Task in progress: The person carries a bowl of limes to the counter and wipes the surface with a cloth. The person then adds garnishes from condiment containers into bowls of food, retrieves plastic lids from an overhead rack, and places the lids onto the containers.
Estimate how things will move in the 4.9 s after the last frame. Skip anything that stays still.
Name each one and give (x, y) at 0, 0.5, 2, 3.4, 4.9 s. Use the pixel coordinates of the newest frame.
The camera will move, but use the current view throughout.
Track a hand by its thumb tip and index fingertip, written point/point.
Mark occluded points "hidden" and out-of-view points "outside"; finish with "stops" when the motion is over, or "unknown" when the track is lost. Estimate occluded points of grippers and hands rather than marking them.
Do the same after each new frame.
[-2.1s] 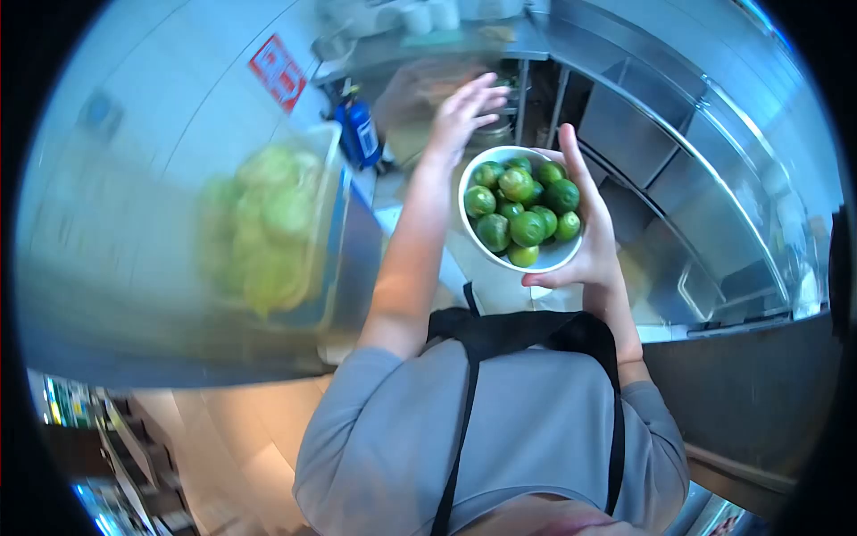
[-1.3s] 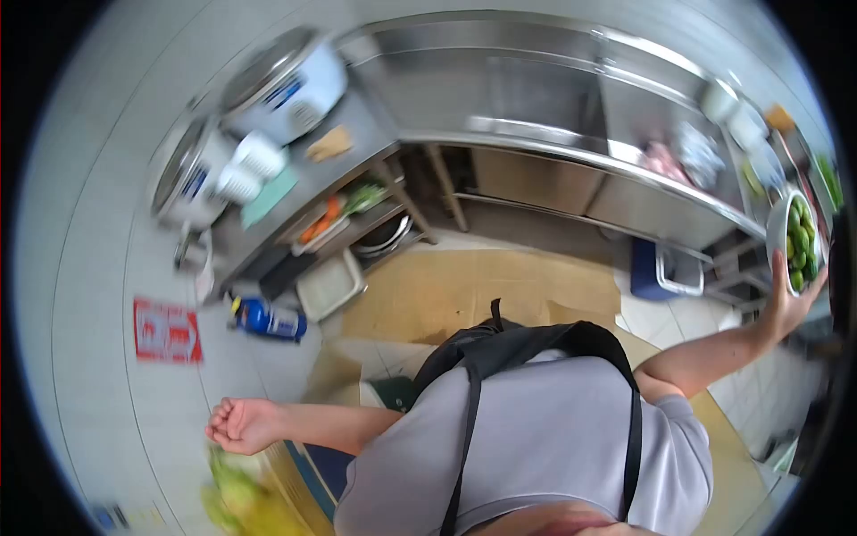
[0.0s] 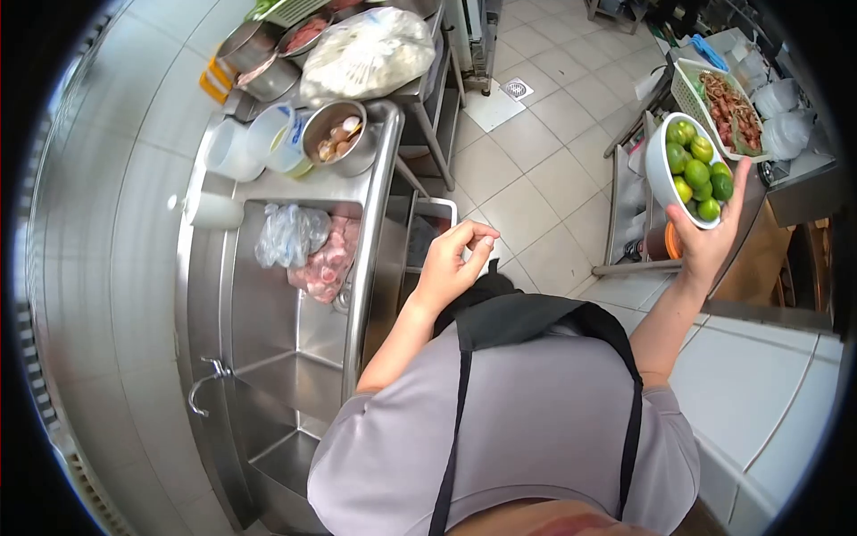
white bowl of limes: (691, 170) outside (718, 36) (728, 64) (747, 64)
blue cloth: (708, 52) (708, 52) (708, 52) (708, 52) (704, 34)
left hand: (488, 240)/(490, 237) (512, 28)/(518, 32) outside (694, 12)/(695, 16) (708, 15)/(707, 20)
right hand: (668, 205)/(739, 160) (615, 1)/outside (709, 25)/(731, 45) (724, 62)/(736, 61) (705, 15)/(702, 16)

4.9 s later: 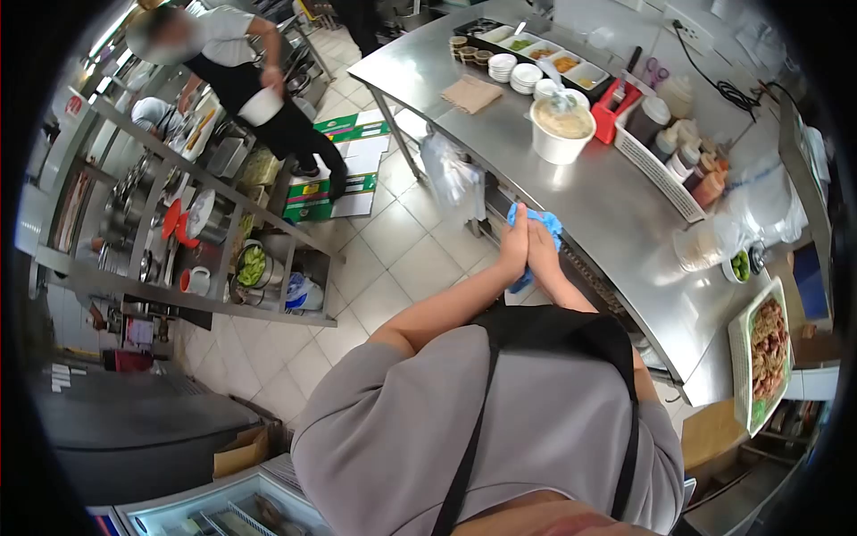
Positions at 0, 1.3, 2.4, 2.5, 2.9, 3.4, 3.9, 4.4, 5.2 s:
blue cloth: (538, 230) (529, 221) (515, 153) (516, 143) (565, 130) (630, 203) (669, 283) (684, 271) (650, 258)
paper bowl of orange food: (261, 106) (261, 106) (261, 106) (261, 106) (395, 39) (407, 48) (565, 146) (636, 197) (637, 210)
left hand: (522, 207)/(536, 221) (482, 183)/(497, 183) (515, 110)/(524, 113) (475, 74)/(480, 78) (387, 52)/(392, 60) (387, 54)/(388, 66) (543, 146)/(539, 157) (622, 189)/(614, 184) (634, 179)/(640, 185)
right hand: (530, 222)/(519, 225) (590, 235)/(593, 227) (521, 142)/(529, 129) (519, 132)/(527, 119) (577, 124)/(598, 124) (641, 196)/(653, 200) (695, 295)/(695, 279) (688, 251)/(692, 238) (666, 244)/(670, 238)

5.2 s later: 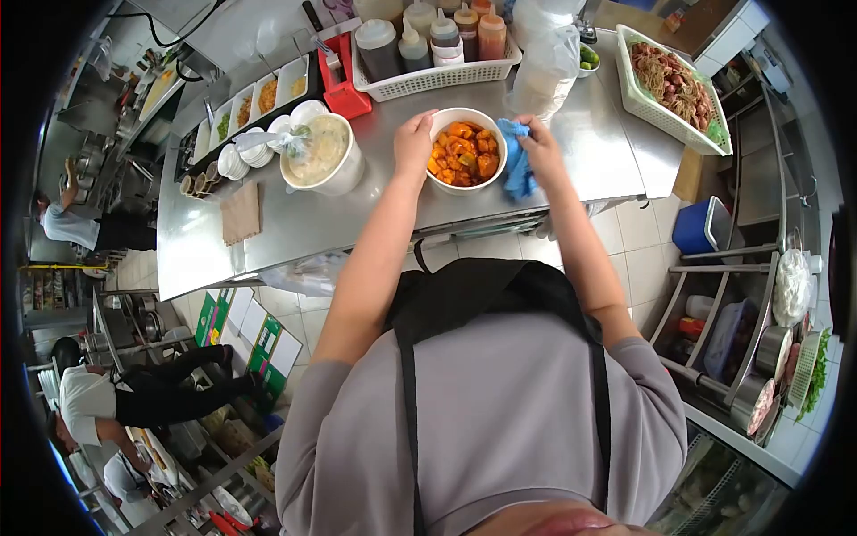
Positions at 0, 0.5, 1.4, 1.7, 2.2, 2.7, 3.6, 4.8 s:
blue cloth: (517, 161) (522, 182) (524, 172) (515, 161) stops
paper bowl of orange food: (463, 150) (450, 141) (426, 134) (426, 134) (351, 142) stops
paper bowl of pale soup: (320, 153) (320, 153) (320, 153) (311, 161) (265, 184) stops
metal garnish spoon: hidden hidden hidden (261, 69) (261, 69) hidden hidden (279, 90)
left hand: (427, 117)/(437, 113) (402, 139)/(402, 139) (299, 180)/(283, 189) (281, 184)/(254, 184) (234, 211)/(224, 206) (237, 229)/(234, 221) stops
right hand: (516, 132)/(512, 123) (527, 163)/(521, 150) (531, 136)/(522, 123) (483, 110)/(484, 106) (370, 102)/(375, 103) (266, 76)/(269, 74) (264, 87)/(267, 86) (282, 92)/(292, 88)

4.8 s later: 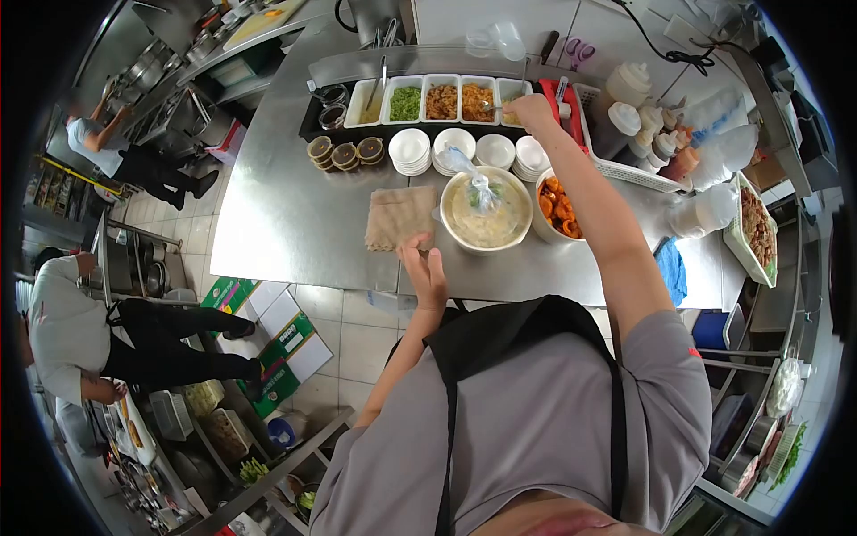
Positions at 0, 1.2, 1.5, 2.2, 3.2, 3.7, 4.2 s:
blue cloth: (671, 269) (671, 269) (671, 269) (671, 269) (664, 272) (631, 243) (663, 266)
metal garnish spoon: (506, 107) (613, 170) (619, 179) hidden (501, 78) stops
left hand: (433, 251)/(426, 235) (427, 247)/(421, 236) (427, 248)/(421, 236) (429, 249)/(424, 236) (461, 277)/(460, 261) (561, 227)/(563, 242) (569, 230)/(574, 242)
right hand: (502, 110)/(509, 110) (642, 189)/(640, 183) (642, 211)/(642, 208) (504, 88)/(506, 87) (657, 263)/(663, 249) (639, 234)/(637, 215) (673, 253)/(674, 237)

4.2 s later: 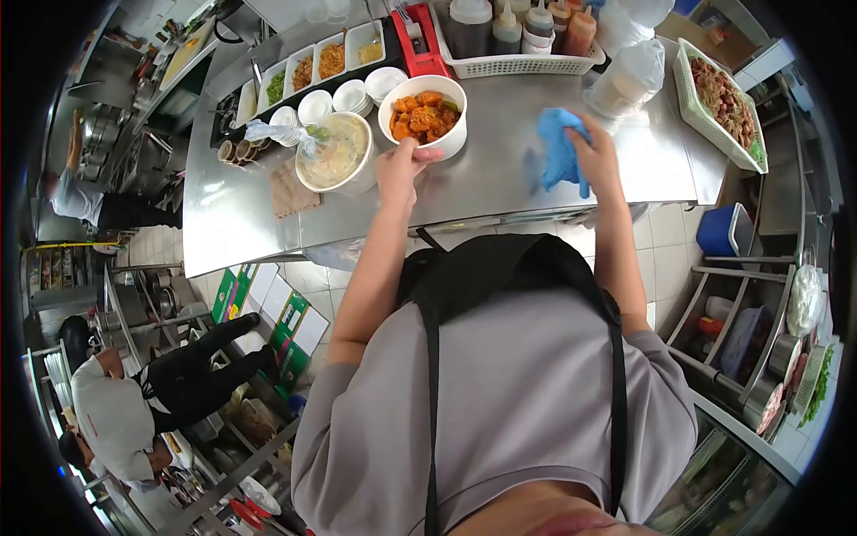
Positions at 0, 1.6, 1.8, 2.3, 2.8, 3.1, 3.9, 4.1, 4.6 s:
blue cloth: (562, 150) (602, 157) stops
paper bowl of orange food: (423, 115) (512, 111) stops
clear plastic lid: hidden hidden hidden (472, 177) (467, 175) (472, 189) (461, 230) (434, 229) (411, 206)
clear plastic lids, nested: hidden hidden hidden (469, 178) (465, 175) (469, 190) (458, 230) (430, 230) (366, 211)

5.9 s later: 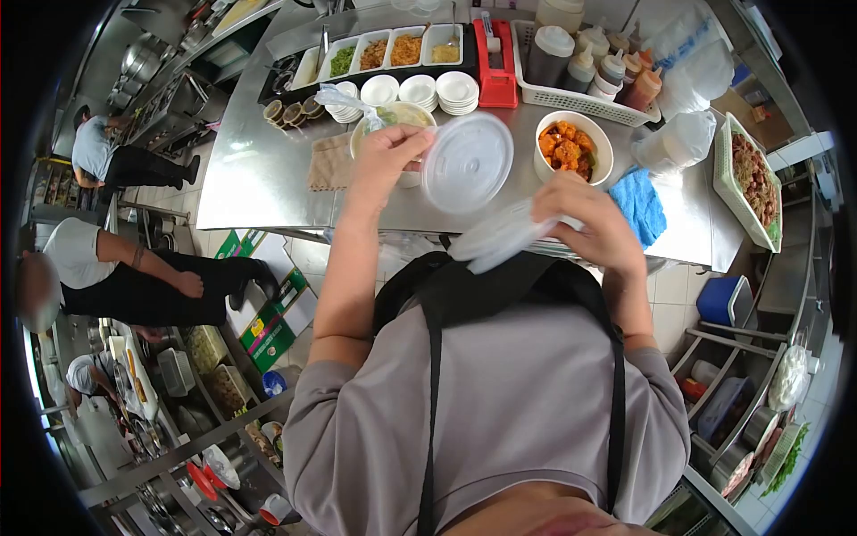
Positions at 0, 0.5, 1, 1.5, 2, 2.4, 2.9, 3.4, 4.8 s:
clear plastic lid: (509, 236) (503, 193) (502, 198) (504, 201) (484, 214) (480, 216) (492, 213) (491, 202) (650, 133)
clear plastic lids, nested: (467, 162) (493, 191) (490, 190) (496, 199) (474, 214) (472, 216) (467, 209) (444, 145) hidden
left hand: (432, 136)/(435, 141) (471, 176)/(470, 176) (472, 180)/(470, 181) (470, 180)/(467, 177) (470, 188)/(468, 188) (477, 190)/(479, 190) (482, 186)/(485, 188) (424, 124)/(427, 128) unknown
right hand: (546, 231)/(544, 217) (525, 190)/(513, 160) (515, 191)/(510, 167) (508, 188)/(505, 166) (504, 201)/(488, 177) (504, 206)/(486, 188) (510, 194)/(503, 188) (527, 221)/(523, 217) (695, 138)/(690, 125)

